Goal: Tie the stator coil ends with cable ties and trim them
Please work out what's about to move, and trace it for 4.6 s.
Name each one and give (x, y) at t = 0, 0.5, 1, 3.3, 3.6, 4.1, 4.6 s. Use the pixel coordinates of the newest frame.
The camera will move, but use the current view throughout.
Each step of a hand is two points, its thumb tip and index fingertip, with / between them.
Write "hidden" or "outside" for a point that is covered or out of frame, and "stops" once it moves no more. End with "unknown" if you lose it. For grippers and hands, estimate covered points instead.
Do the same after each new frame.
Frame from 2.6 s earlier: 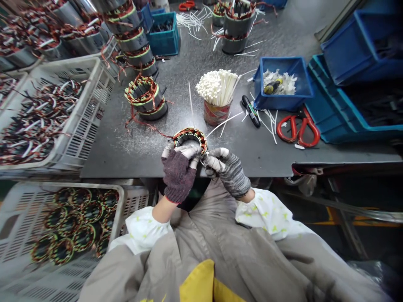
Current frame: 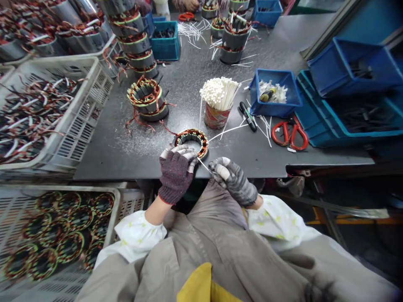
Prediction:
copper-wound stator ring: (191, 145) (190, 141) (206, 145) (188, 150) (187, 154) (185, 154) (153, 156)
red-handled scissors: (290, 131) (290, 131) (290, 131) (228, 153) (226, 152) (226, 161) (221, 124)
white cable tie: (210, 158) (205, 151) (240, 140) hidden hidden hidden hidden
left hand: (194, 159)/(195, 155) (194, 160)/(196, 155) (199, 164)/(202, 160) (187, 161)/(187, 163) (181, 162)/(186, 158) (167, 159)/(171, 151) (170, 168)/(165, 159)

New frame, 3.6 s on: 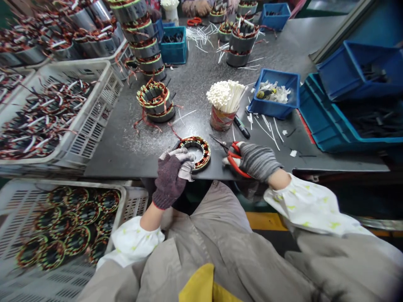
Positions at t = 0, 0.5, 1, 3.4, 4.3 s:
copper-wound stator ring: (193, 154) (193, 154) (164, 156) (122, 131) (122, 131)
copper-wound stator ring: (154, 97) (154, 97) (154, 97) (193, 152) (192, 154)
red-handled scissors: (232, 154) (231, 163) (226, 126) (223, 128) (223, 128)
left hand: (187, 163)/(192, 159) (173, 159)/(177, 151) (176, 168)/(171, 159) (197, 192)/(207, 185) (192, 168)/(197, 157)
right hand: (224, 163)/(233, 155) (224, 168)/(235, 162) (214, 128)/(229, 129) (203, 166)/(202, 159) unknown

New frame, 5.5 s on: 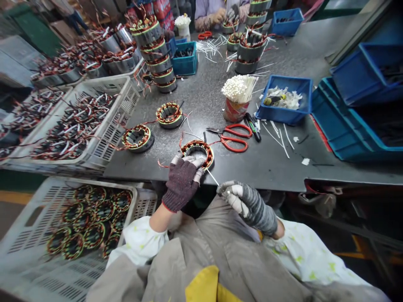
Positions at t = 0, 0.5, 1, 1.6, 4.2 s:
copper-wound stator ring: (196, 156) (197, 155) (198, 156) (196, 155) (211, 163)
white cable tie: (212, 176) (212, 174) (212, 175) (214, 175) (237, 181)
left hand: (201, 169)/(204, 162) (200, 166)/(204, 160) (199, 164)/(200, 158) (199, 164)/(202, 157) (201, 180)/(204, 173)
right hand: (227, 195)/(221, 197) (223, 189)/(218, 192) (223, 189)/(219, 194) (229, 191)/(225, 193) (220, 175)/(216, 167)

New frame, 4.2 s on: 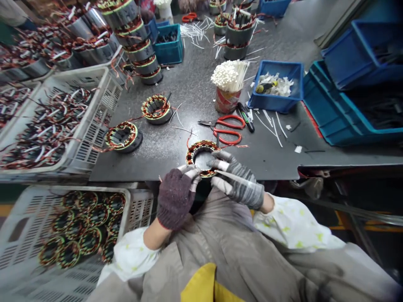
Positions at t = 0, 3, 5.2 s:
copper-wound stator ring: (203, 159) (182, 153) (190, 155)
white cable tie: (232, 176) (211, 134) (205, 145)
left hand: (195, 178)/(197, 170) (186, 167)/(192, 161) (194, 170)/(196, 164)

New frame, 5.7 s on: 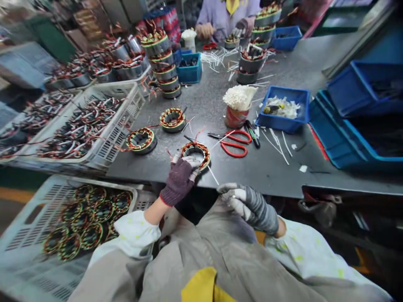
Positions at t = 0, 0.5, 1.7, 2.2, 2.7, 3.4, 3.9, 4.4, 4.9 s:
copper-wound stator ring: (195, 156) hidden (194, 157) (194, 156) (194, 156) (195, 156) (202, 163) stops
white cable tie: (221, 140) hidden (222, 139) (223, 139) (222, 138) (223, 138) (248, 151) (233, 143) (232, 137)
white cable tie: (213, 174) (208, 170) (207, 173) (208, 173) (215, 187) (202, 164) (213, 172) (240, 181) (237, 169)
right hand: (229, 197)/(222, 200) (208, 171)/(206, 173) (222, 157)/(221, 167) (215, 152)/(217, 162) (208, 166)/(215, 172) (201, 163)/(201, 168) (217, 163)/(213, 162) (205, 173)/(207, 174) (205, 170)/(208, 172)

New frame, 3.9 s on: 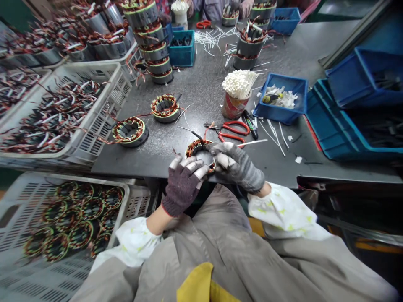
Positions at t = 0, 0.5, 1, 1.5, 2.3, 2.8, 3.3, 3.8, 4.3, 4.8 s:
copper-wound stator ring: (201, 156) (202, 158) (200, 156) (196, 151) (191, 147) stops
white cable tie: (251, 143) (234, 134) (232, 128) (219, 112) (203, 108) stops
white cable tie: (213, 165) (240, 174) (238, 162) (233, 149) (228, 136) stops
left hand: (200, 177)/(207, 169) (193, 169)/(204, 169) (192, 171)/(203, 168) (192, 171)/(203, 160) (192, 163)/(198, 153) (192, 162)/(198, 153) (194, 162)/(199, 154) (195, 162)/(198, 154) (195, 166)/(200, 155) (195, 165)/(200, 155)
right hand: (218, 157)/(212, 155) (204, 167)/(205, 167) (204, 163)/(207, 166) (241, 91)/(246, 90) (284, 128)/(285, 132) (263, 58)/(257, 68) unknown

